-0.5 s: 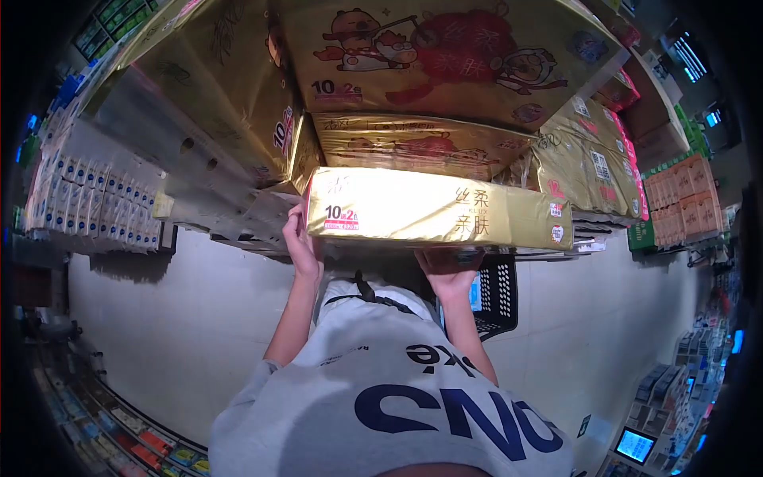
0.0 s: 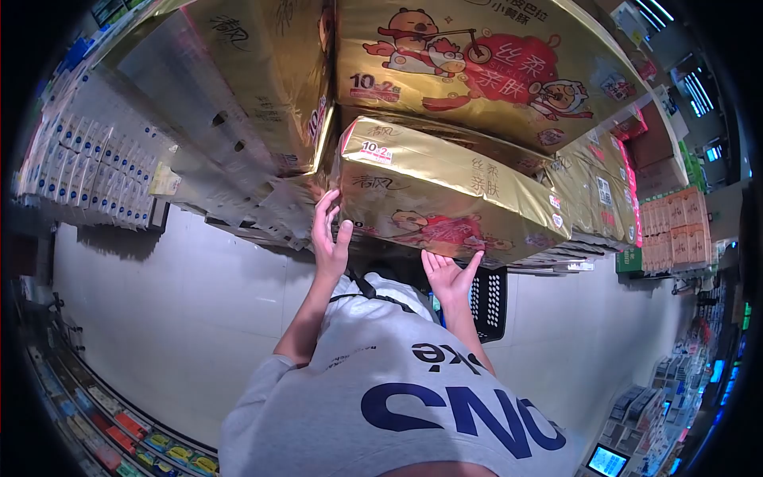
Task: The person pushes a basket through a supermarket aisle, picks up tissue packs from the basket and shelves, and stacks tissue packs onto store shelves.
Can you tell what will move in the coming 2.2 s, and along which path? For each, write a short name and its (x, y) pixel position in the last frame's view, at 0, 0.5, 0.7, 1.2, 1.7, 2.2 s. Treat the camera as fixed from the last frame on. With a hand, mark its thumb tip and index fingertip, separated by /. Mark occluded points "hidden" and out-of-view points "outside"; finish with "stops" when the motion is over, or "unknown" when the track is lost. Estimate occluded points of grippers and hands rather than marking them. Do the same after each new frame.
gold tissue pack: (447, 197) (445, 222) (442, 247) (423, 272) (421, 288) (429, 305)
left hand: (349, 222)/(333, 194) (351, 236)/(319, 209) (346, 247)/(331, 218) (297, 254)/(308, 246) (310, 246)/(307, 226) unknown
right hand: (486, 252)/(439, 242) (486, 266)/(445, 246) (478, 262)/(450, 241) (483, 282)/(461, 264) (484, 301)/(468, 286) (479, 316)/(465, 303)

